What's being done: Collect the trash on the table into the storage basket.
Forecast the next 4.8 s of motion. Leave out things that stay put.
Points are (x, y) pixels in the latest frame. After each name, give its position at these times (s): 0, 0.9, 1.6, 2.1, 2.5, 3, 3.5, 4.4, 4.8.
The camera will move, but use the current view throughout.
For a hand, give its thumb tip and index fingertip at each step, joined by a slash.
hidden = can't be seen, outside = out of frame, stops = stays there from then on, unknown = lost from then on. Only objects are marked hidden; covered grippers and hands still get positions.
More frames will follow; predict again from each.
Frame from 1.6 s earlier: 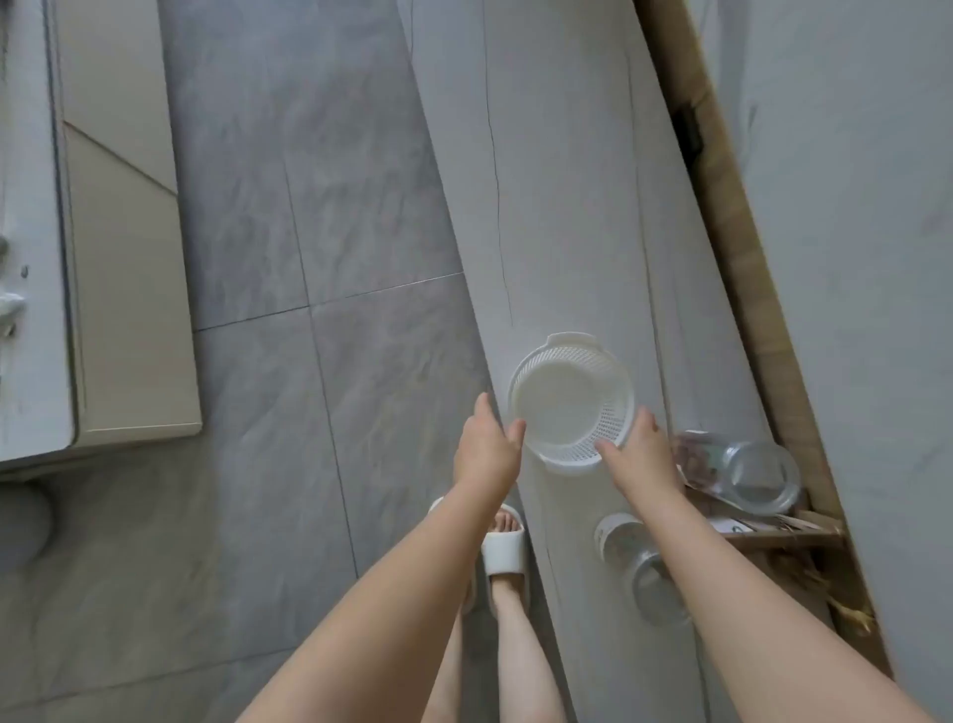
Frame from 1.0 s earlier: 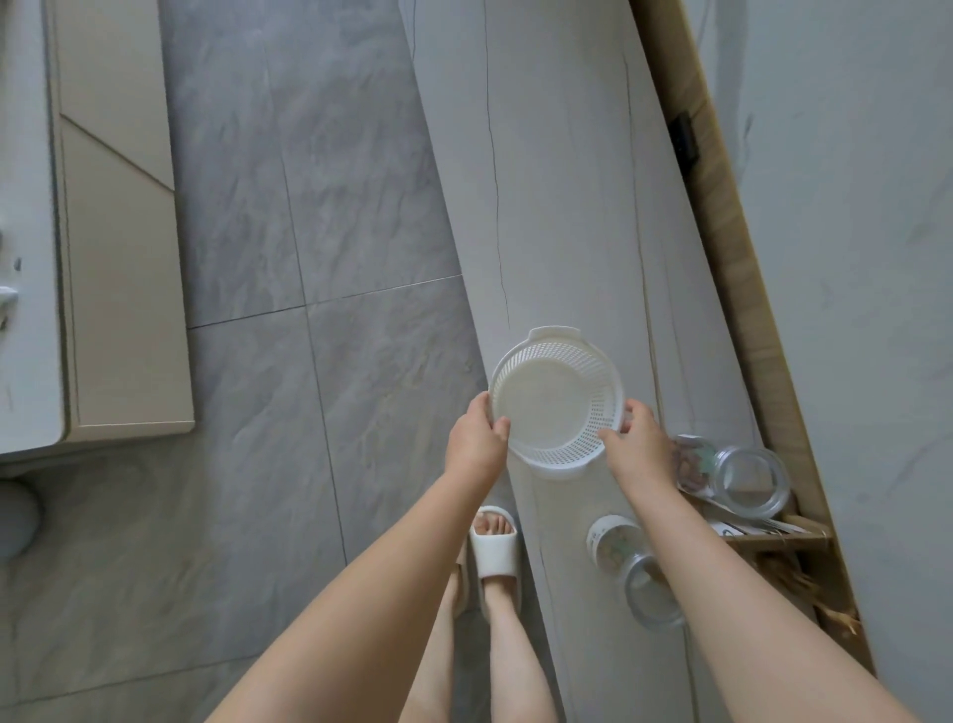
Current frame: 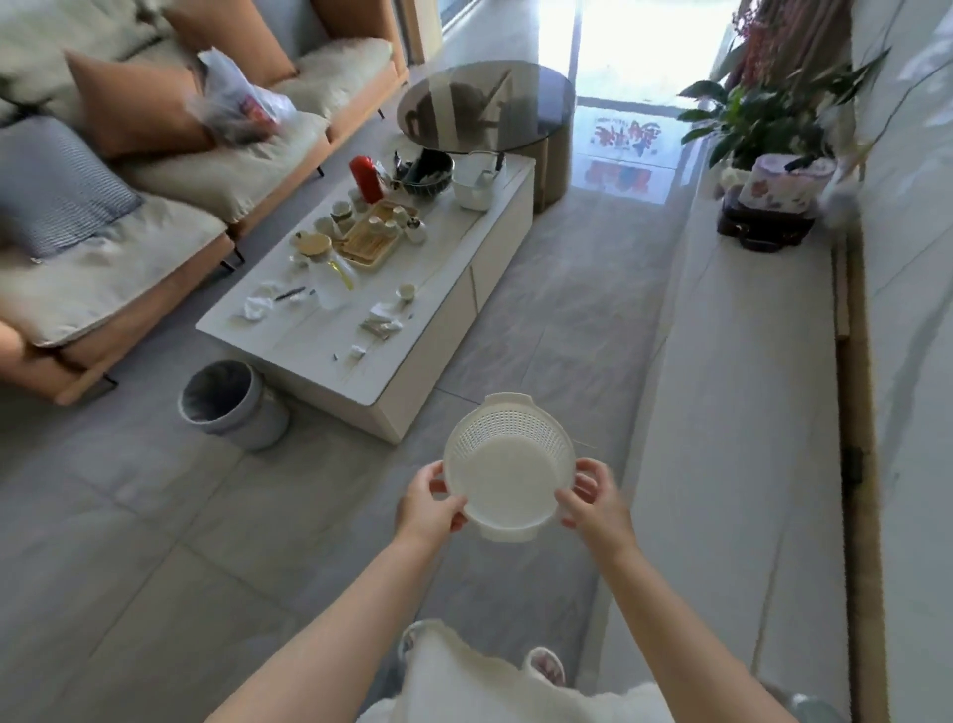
white plastic basket: (509, 467) (170, 474) (116, 391) (53, 354) (29, 329) (71, 284) (86, 254) (185, 264) (206, 276)
left hand: (464, 498)/(449, 464) (121, 514)/(113, 480) (75, 428)/(70, 414) (9, 386)/(14, 371) outside (31, 300)/(38, 292) (50, 261)/(62, 254) (158, 256)/(171, 257) (184, 271)/(197, 265)
right hand: (558, 490)/(568, 468) (230, 478)/(227, 454) (164, 389)/(161, 368) (95, 354)/(98, 338) (64, 333)/(68, 317) (97, 287)/(112, 277) (97, 257)/(125, 254) (203, 269)/(219, 263) (223, 283)/(237, 278)

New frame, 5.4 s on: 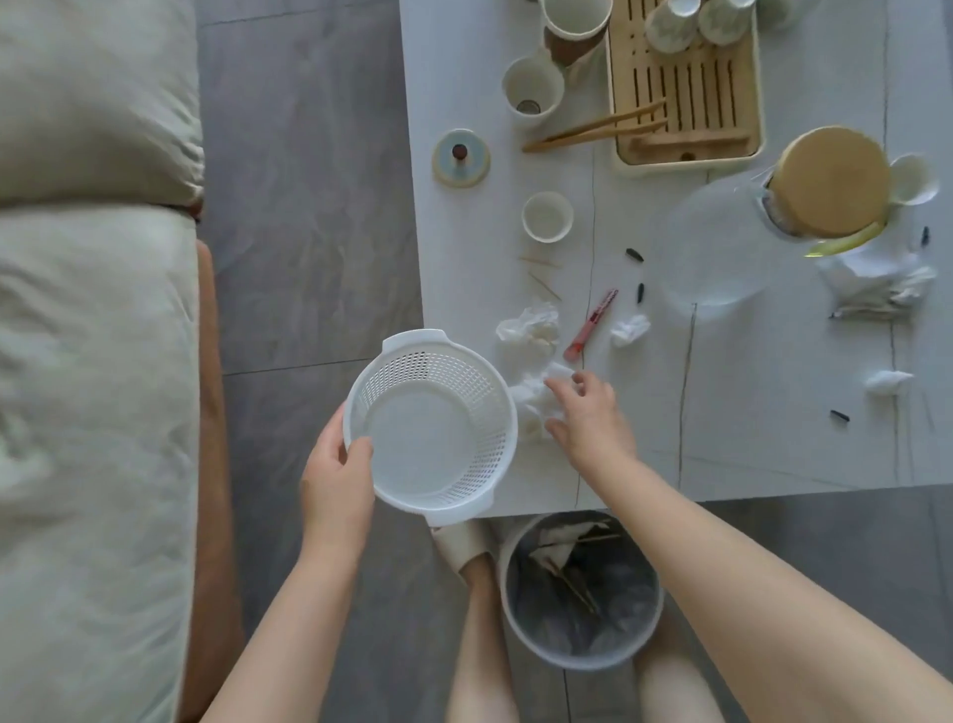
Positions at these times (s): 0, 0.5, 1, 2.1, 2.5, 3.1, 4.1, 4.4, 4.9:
white plastic basket: (430, 426) (431, 416) (447, 403) (494, 356) (496, 354) (487, 350) (353, 331) (356, 325) (350, 315)
large crumpled tissue: (536, 397) (560, 352) (446, 396) (480, 362) (488, 362) (476, 354) (359, 330) (366, 325) (357, 314)
small tissue wad: (630, 329) (630, 329) (630, 329) (624, 300) (482, 339) (469, 333) hidden hidden hidden
red stick wrapper: (591, 325) (591, 325) (591, 325) (591, 325) (591, 325) (596, 318) (350, 351) (351, 342) (342, 332)
black sunflower seed shell: (640, 294) (640, 294) (640, 294) (640, 294) (640, 294) (640, 294) (634, 290) (562, 281) (542, 275)
left hand: (365, 446)/(373, 391) (367, 433)/(373, 377) (385, 424)/(389, 365) (429, 367)/(439, 321) (434, 364)/(438, 315) (424, 360)/(427, 311) (291, 341)/(303, 300) (294, 329)/(306, 289) (291, 316)/(302, 282)
right hand: (551, 417)/(551, 379) (569, 359)/(579, 356) (563, 358)/(559, 339) (615, 314)/(624, 311) (553, 327)/(557, 313) (597, 308)/(600, 309) (598, 337)/(628, 290) (542, 332)/(555, 284) (543, 306)/(561, 262)

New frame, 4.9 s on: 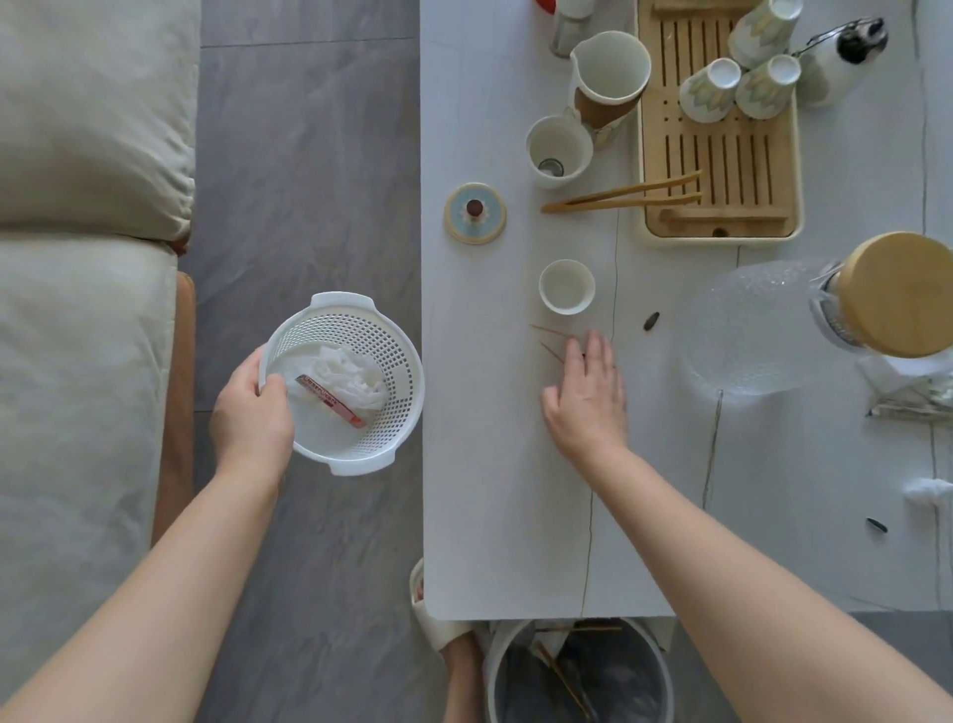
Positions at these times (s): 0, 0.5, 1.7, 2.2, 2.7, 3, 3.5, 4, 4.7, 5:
white plastic basket: (341, 383) (351, 378) (349, 374) (351, 376) (352, 380) (351, 385) (332, 418) (532, 584) outside outside
large crumpled tissue: (348, 380) (352, 374) (342, 370) (344, 373) (344, 377) (344, 383) (332, 415) (525, 575) outside outside
red stick wrapper: (331, 401) (335, 393) (325, 390) (327, 392) (330, 396) (330, 400) (319, 444) (537, 629) outside outside
black sunflower seed shell: (558, 348) (536, 341) hidden (474, 354) (405, 395) (364, 420) (361, 456) (587, 609) outside outside
black sunflower seed shell: (651, 321) (651, 321) (651, 321) (651, 321) (474, 386) (384, 418) hidden hidden hidden hidden
wooden toothpick: (549, 329) (519, 321) (494, 321) (494, 321) (433, 365) (454, 392) (502, 455) (581, 557) outside outside
left hand: (273, 385)/(289, 343) (277, 377)/(297, 336) (280, 364)/(292, 334) (282, 366)/(294, 337) (283, 374)/(300, 343) (282, 381)/(298, 351) (244, 424)/(263, 381) (441, 633)/(442, 563) outside outside
right hand: (557, 382)/(579, 333) (512, 395)/(520, 343) (466, 388)/(475, 339) (424, 425)/(434, 365) (431, 404)/(454, 346) (443, 414)/(459, 353) (439, 466)/(422, 414) (684, 594)/(654, 530) outside/(936, 648) outside

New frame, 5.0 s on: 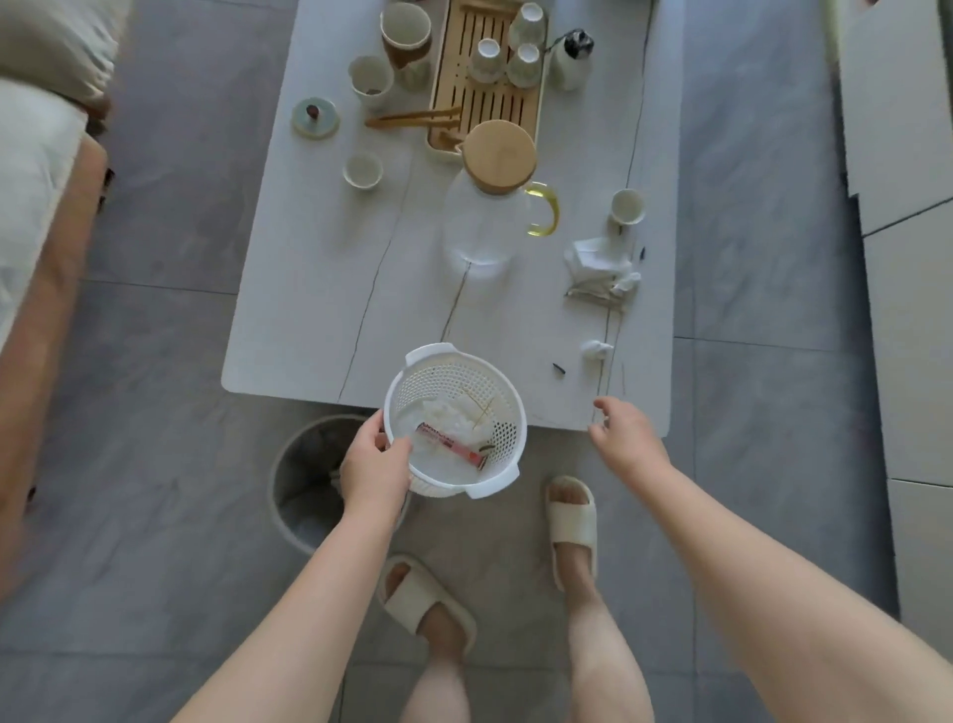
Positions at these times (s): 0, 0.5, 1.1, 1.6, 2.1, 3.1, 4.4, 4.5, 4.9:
white plastic basket: (454, 420) (525, 363) (552, 325) (554, 297) (560, 293) (557, 290) (574, 314) (575, 317) (533, 390)
large crumpled tissue: (447, 422) (522, 361) (551, 327) (554, 293) (559, 292) (552, 286) (566, 314) (568, 316) (524, 385)
red stick wrapper: (451, 444) (530, 381) (560, 344) (556, 311) (560, 309) (557, 307) (573, 334) (575, 338) (536, 407)
small tissue wad: (596, 350) (596, 349) (580, 316) hidden hidden hidden (549, 355) (551, 359) (513, 432)
silver stick wrapper: (594, 295) (594, 295) (594, 295) (601, 293) (620, 249) (562, 279) (582, 306) (582, 310) (540, 377)
twisted tissue wad: (625, 283) (625, 283) (625, 283) (625, 283) (618, 275) (598, 253) hidden hidden hidden
folded white tissue: (596, 259) (596, 259) (596, 259) (596, 259) (596, 259) (596, 259) (606, 288) (607, 309) (618, 331)
black sunflower seed shell: (487, 447) (558, 381) (586, 343) (582, 315) (585, 315) hidden hidden hidden hidden
wooden toothpick: (479, 405) (553, 348) (570, 311) (584, 281) hidden hidden hidden hidden hidden
left hand: (407, 441)/(404, 403) (487, 385)/(467, 356) (518, 346)/(501, 317) (508, 312)/(502, 280) (518, 306)/(511, 275) (514, 300)/(504, 273) (529, 326)/(527, 295) (527, 333)/(535, 299) (487, 413)/(489, 375)
right hand: (595, 421)/(597, 397) (611, 350)/(599, 324) (595, 317)/(584, 296) (604, 301)/(601, 293) (621, 270)/(626, 266) (612, 255)/(604, 253) (607, 296)/(614, 303) (601, 324)/(608, 328) (640, 350)/(620, 324)

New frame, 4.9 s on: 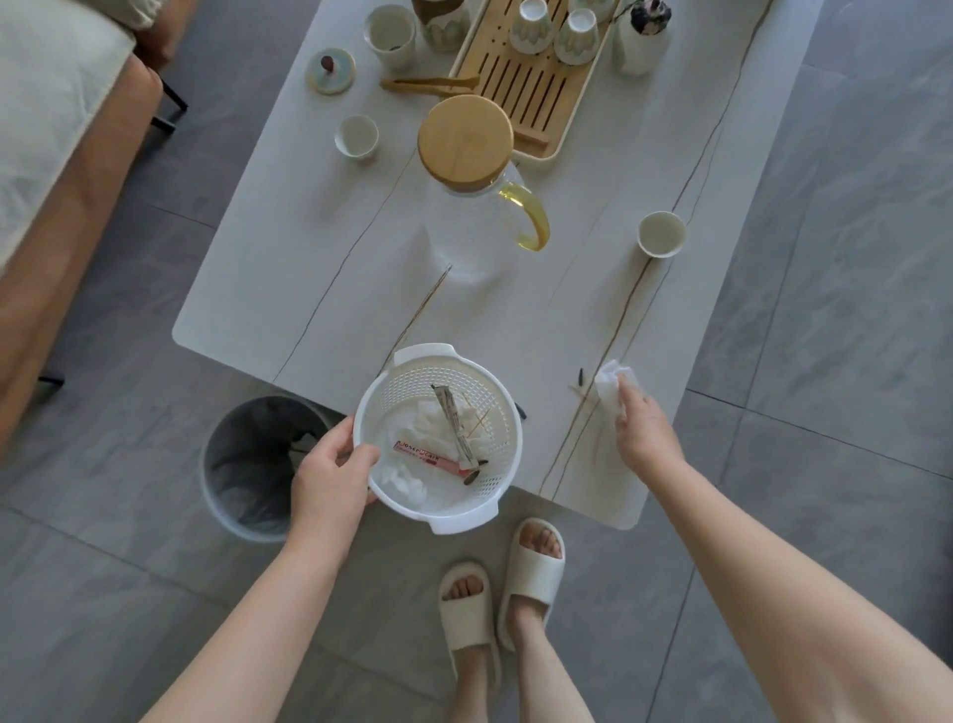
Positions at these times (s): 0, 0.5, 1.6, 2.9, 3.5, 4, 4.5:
white plastic basket: (438, 438) (392, 526) (460, 538) (442, 529) (419, 572) outside hidden
large crumpled tissue: (429, 429) (393, 506) (457, 528) (441, 521) hidden hidden hidden
red stick wrapper: (435, 461) (391, 539) (457, 555) (441, 548) hidden hidden hidden
small tissue wad: (402, 482) (357, 563) hidden hidden hidden hidden hidden
silver stick wrapper: (454, 425) (409, 504) (460, 523) (446, 517) hidden hidden hidden
folded white tissue: (612, 385) (581, 364) (548, 432) (517, 446) (435, 566) outside hidden
left hand: (374, 451)/(382, 408) (332, 532)/(335, 485) (422, 564)/(414, 513) (402, 553)/(392, 505) (371, 595)/(368, 528) (253, 706)/(263, 604) outside
right hand: (627, 416)/(615, 378) (602, 395)/(587, 359) (556, 465)/(545, 425) (525, 479)/(509, 437) (507, 556)/(517, 515) outside/(550, 684) unknown

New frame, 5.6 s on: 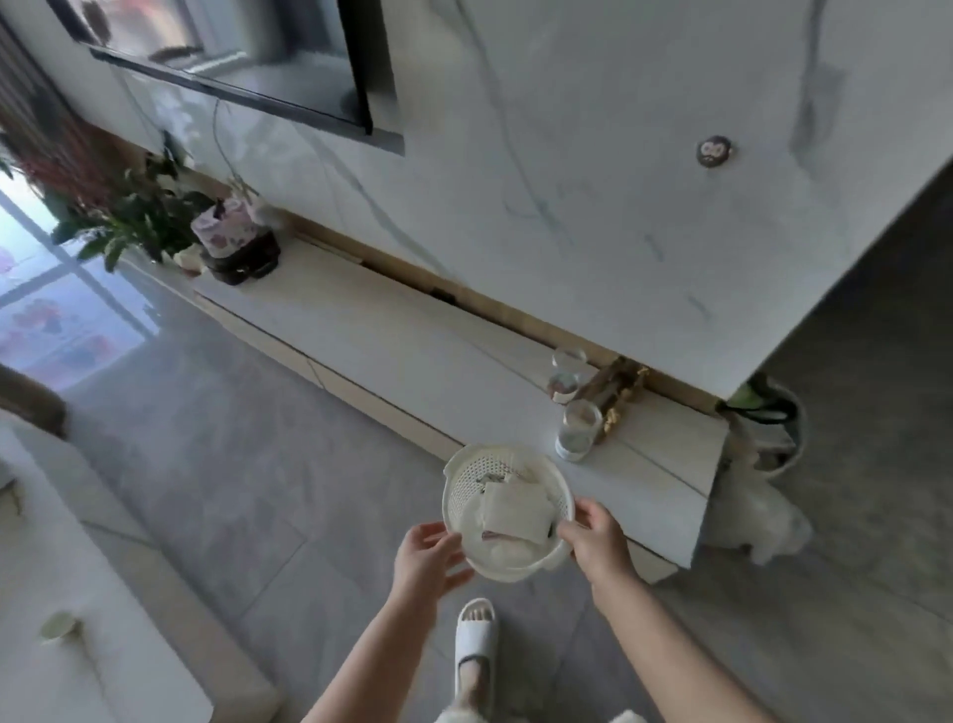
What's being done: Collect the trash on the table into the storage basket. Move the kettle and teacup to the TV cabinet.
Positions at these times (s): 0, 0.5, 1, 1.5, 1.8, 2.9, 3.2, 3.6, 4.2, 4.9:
white plastic basket: (508, 511) (590, 464) (620, 478) (623, 474) (620, 456) hidden hidden hidden hidden hidden
folded white tissue: (517, 510) (591, 461) (616, 475) (619, 470) (614, 454) hidden hidden hidden hidden hidden
left hand: (460, 537)/(451, 530) (548, 480)/(547, 472) (589, 495)/(583, 492) (598, 496)/(590, 496) (566, 488)/(557, 485) outside outside outside outside outside
right hand: (560, 531)/(560, 503) (631, 493)/(635, 474) (660, 498)/(660, 486) (659, 483)/(659, 471) (622, 461)/(613, 447) (183, 622)/(179, 610) (59, 673)/(62, 661) outside outside outside

